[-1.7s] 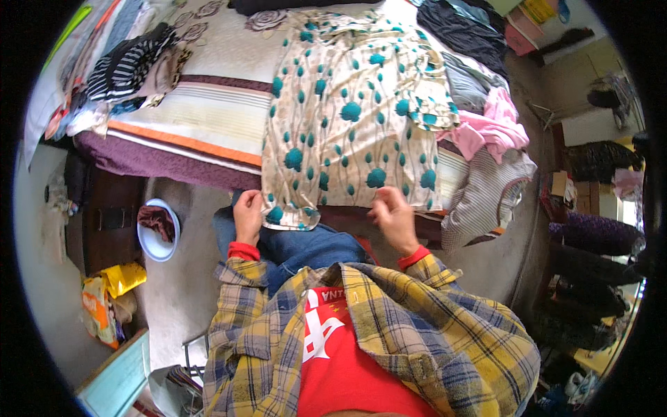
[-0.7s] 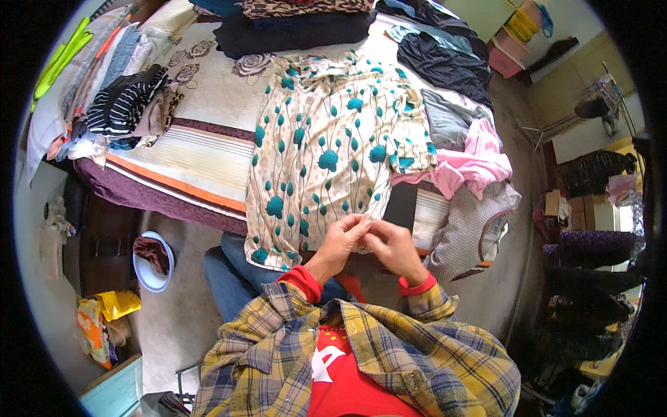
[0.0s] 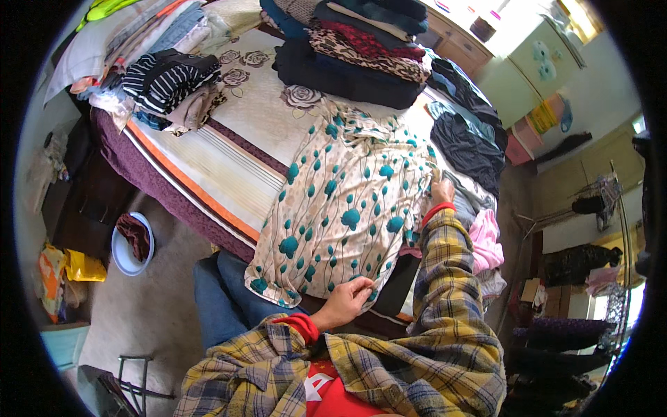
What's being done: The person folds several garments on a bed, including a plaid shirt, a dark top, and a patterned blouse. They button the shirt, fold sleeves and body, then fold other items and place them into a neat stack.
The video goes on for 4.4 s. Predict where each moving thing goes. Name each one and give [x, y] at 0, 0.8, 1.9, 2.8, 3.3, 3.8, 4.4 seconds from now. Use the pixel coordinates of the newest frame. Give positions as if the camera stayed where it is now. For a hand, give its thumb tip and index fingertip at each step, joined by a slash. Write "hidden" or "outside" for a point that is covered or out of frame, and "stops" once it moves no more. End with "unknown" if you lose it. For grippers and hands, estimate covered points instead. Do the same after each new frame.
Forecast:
cream blouse with teal flowers: [344, 208] [320, 204] [330, 211] [328, 208] [319, 204] [325, 207] [325, 206]
left hand: [371, 291]/[374, 288] [325, 286]/[328, 284] [308, 290]/[311, 282] [307, 304]/[308, 290] [248, 286]/[251, 280] [243, 272]/[242, 265] [267, 268]/[266, 263]
right hand: [433, 181]/[440, 185] [347, 123]/[353, 116] [403, 160]/[405, 159] [378, 206]/[383, 201] [358, 134]/[361, 126] [378, 114]/[376, 110] [347, 213]/[339, 209]

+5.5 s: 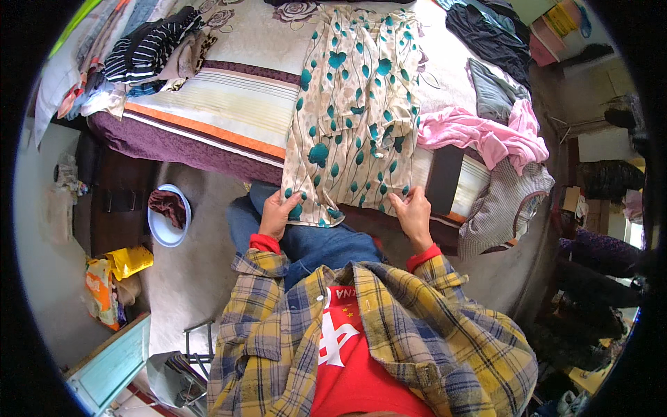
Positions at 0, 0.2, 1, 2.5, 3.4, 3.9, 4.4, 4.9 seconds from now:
cream blouse with teal flowers: [354, 113] [353, 111] [359, 75] [344, 98] [347, 96] [346, 74] outside [148, 46]
left hand: [299, 195]/[301, 191] [298, 193]/[300, 184] [309, 148]/[314, 130] [308, 146]/[328, 127] [352, 130]/[376, 102] [324, 66]/[335, 56] outside [128, 58]/[132, 53]
right hand: [393, 197]/[406, 193] [386, 194]/[385, 194] [404, 146]/[407, 125] [360, 164]/[357, 142] [409, 123]/[418, 107] [387, 153]/[395, 136] [388, 158]/[395, 139] [393, 158]/[396, 142]

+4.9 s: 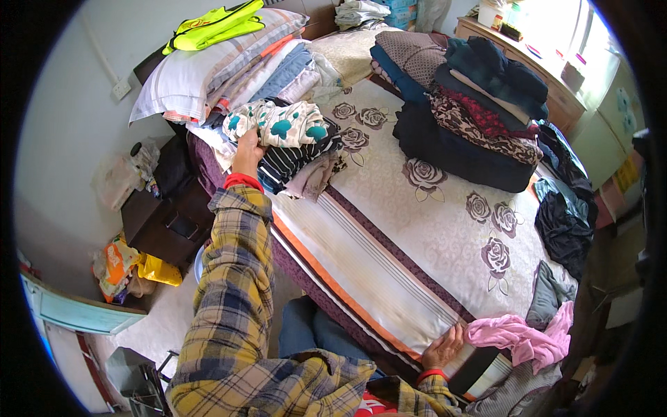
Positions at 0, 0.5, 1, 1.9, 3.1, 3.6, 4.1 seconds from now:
black long-sleeved top: [565, 231] [565, 231] [565, 231] [563, 234] [510, 263] [473, 301] [412, 319]
light blue garment: [563, 195] [563, 195] [563, 195] [563, 195] [511, 227] [472, 261] [462, 259]
left hand: [256, 121]/[261, 118] [274, 191]/[265, 183] [380, 317]/[388, 294] [418, 302]/[423, 279] [419, 295]/[421, 275] [367, 293]/[377, 285] [296, 289]/[304, 284]
right hand: [444, 337]/[453, 327] [435, 336]/[450, 324] [434, 330]/[448, 321] [539, 221]/[546, 212] [430, 262]/[432, 261] [359, 319]/[366, 304] [382, 361]/[382, 353]

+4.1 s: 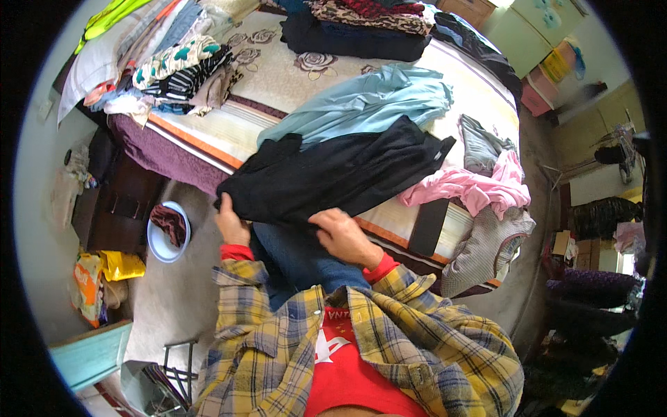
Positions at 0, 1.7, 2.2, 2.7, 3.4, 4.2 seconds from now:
black long-sleeved top: [333, 175] [262, 124] [341, 93] [387, 80] [401, 78] [375, 26]
left hand: [224, 193]/[231, 189] [188, 55]/[183, 30] unknown
right hand: [322, 230]/[319, 221] [382, 108]/[381, 88] unknown

